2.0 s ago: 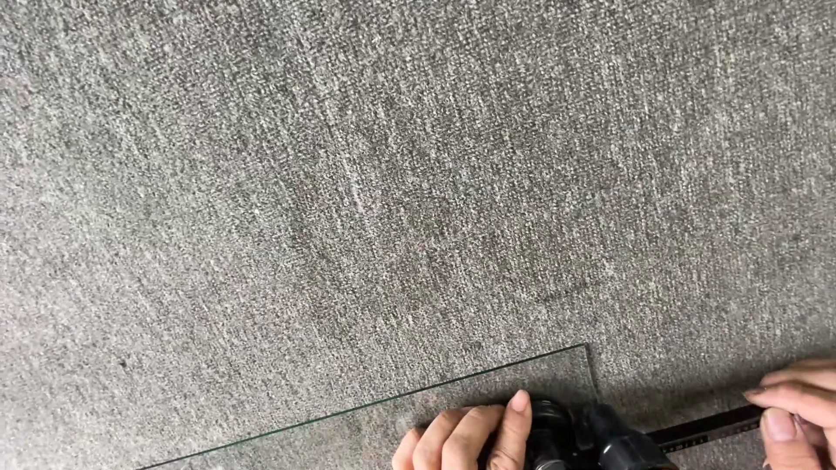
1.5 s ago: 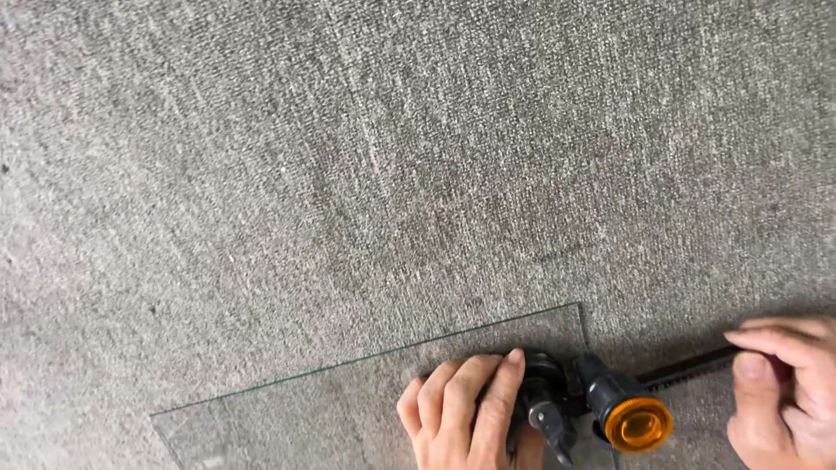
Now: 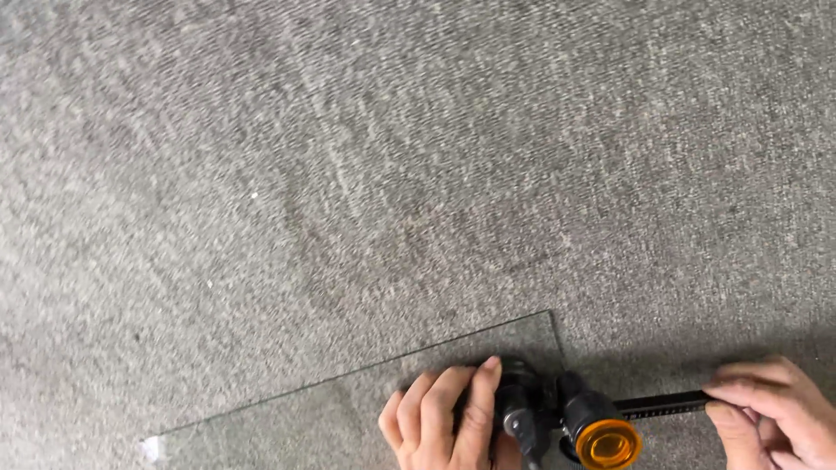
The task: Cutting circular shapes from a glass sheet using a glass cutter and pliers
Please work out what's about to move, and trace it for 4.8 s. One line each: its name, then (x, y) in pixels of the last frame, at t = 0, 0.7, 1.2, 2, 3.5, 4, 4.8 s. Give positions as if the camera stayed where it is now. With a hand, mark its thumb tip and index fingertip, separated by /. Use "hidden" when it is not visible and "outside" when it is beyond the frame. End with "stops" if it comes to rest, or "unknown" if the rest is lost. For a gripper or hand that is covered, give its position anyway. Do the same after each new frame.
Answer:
black circle glass cutter with orange knob: (575, 418) (585, 398) (580, 365) (583, 382) (564, 337) (565, 333) (574, 376)
left hand: (495, 415)/(492, 358) (517, 404)/(512, 349) (571, 458)/(527, 373) (557, 450)/(519, 373) (564, 435)/(526, 383) (563, 428)/(524, 369) outside
right hand: (712, 398)/(712, 385) (733, 343)/(722, 341) (727, 334)/(725, 325) outside/(620, 447) (549, 408)/(572, 410) (553, 374)/(579, 382) (602, 415)/(650, 418)

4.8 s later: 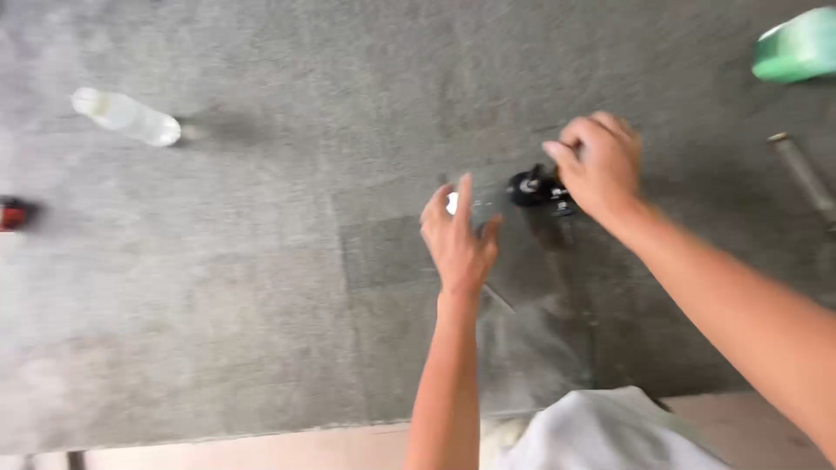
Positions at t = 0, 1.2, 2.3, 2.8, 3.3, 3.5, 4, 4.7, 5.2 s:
black circle glass cutter with orange knob: (545, 189) (566, 193) stops
thin metal swab with purple tip: (491, 292) hidden (730, 264) (686, 262) (629, 259) (602, 258) (525, 227) (618, 256) (551, 176)
left hand: (497, 219)/(465, 178) outside unknown

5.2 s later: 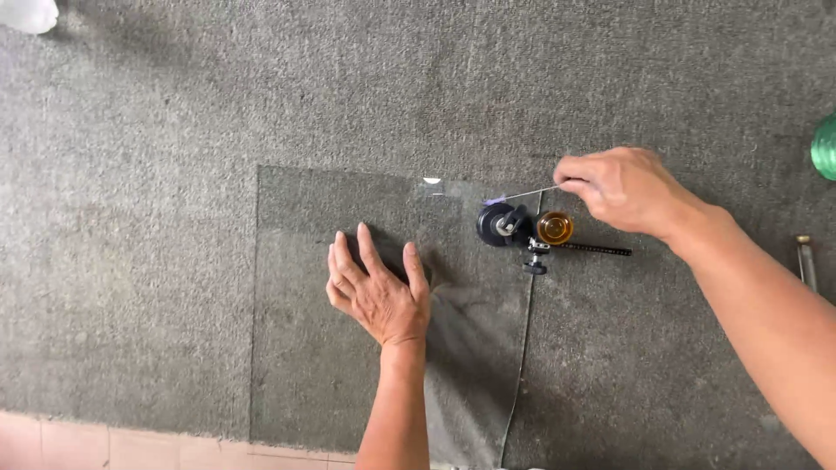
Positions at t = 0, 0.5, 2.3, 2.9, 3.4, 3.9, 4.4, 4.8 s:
black circle glass cutter with orange knob: (530, 231) (530, 231) (517, 236) (521, 241) (502, 247) (461, 249) (483, 224) (488, 208)
thin metal swab with purple tip: (521, 195) (566, 208) (398, 210) stops
right hand: (569, 185)/(564, 191) (589, 258)/(582, 266) (577, 270)/(593, 273) (586, 259)/(604, 267) (491, 307)/(499, 324) (473, 287)/(463, 243) (478, 274)/(433, 253) (442, 198)/(469, 140)

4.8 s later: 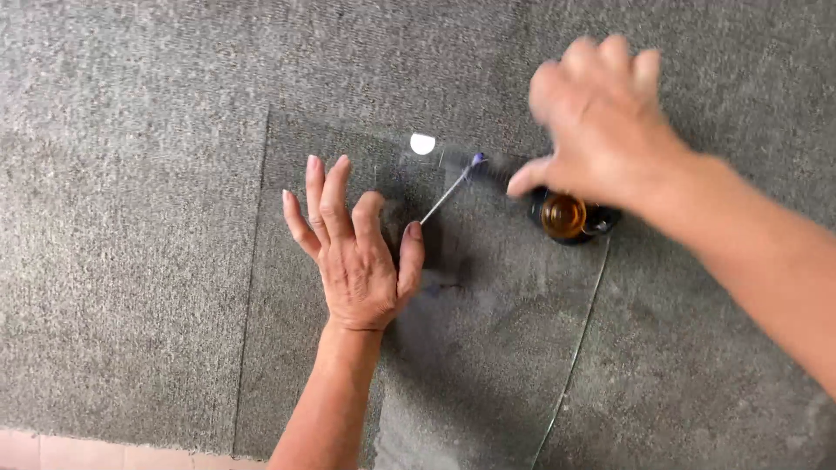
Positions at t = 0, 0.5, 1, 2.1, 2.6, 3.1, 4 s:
black circle glass cutter with orange knob: (568, 213) (610, 210) (604, 230) (598, 248) (612, 255) (613, 360) (601, 357)
pen-style glass cutter with brass cap: hidden outside outside outside outside outside (635, 237)
left hand: (413, 226)/(384, 205) (426, 220)/(391, 201) (442, 229)/(402, 195) (573, 260)/(594, 193) (563, 259)/(587, 206) (599, 389)/(598, 356) (598, 389)/(586, 345)
right hand: (508, 192)/(556, 122) (658, 183)/(728, 146) (635, 244)/(702, 224) (591, 225)/(602, 200) (677, 241)/(695, 231) (824, 319)/outside (668, 261)/(675, 257)

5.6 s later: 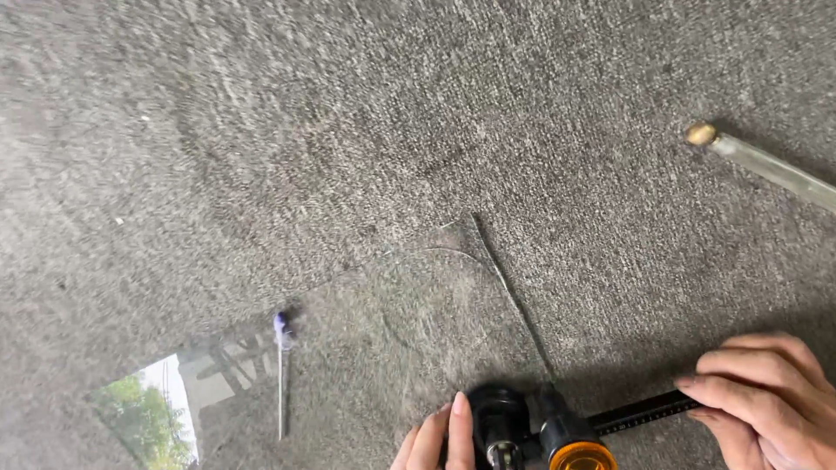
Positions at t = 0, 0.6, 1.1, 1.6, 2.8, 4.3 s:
black circle glass cutter with orange knob: (549, 431) (549, 429) (548, 433) (543, 433) (486, 402) (513, 465)
left hand: (493, 434)/(456, 395) (519, 438)/(450, 401) (465, 414)/(460, 409) (470, 420)/(452, 398) (469, 448)/(445, 393) (512, 450)/(456, 409)
right hand: (686, 394)/(687, 380) (698, 388)/(690, 370) (704, 393)/(691, 371) (698, 389)/(686, 370) (463, 235)/(466, 243) outside

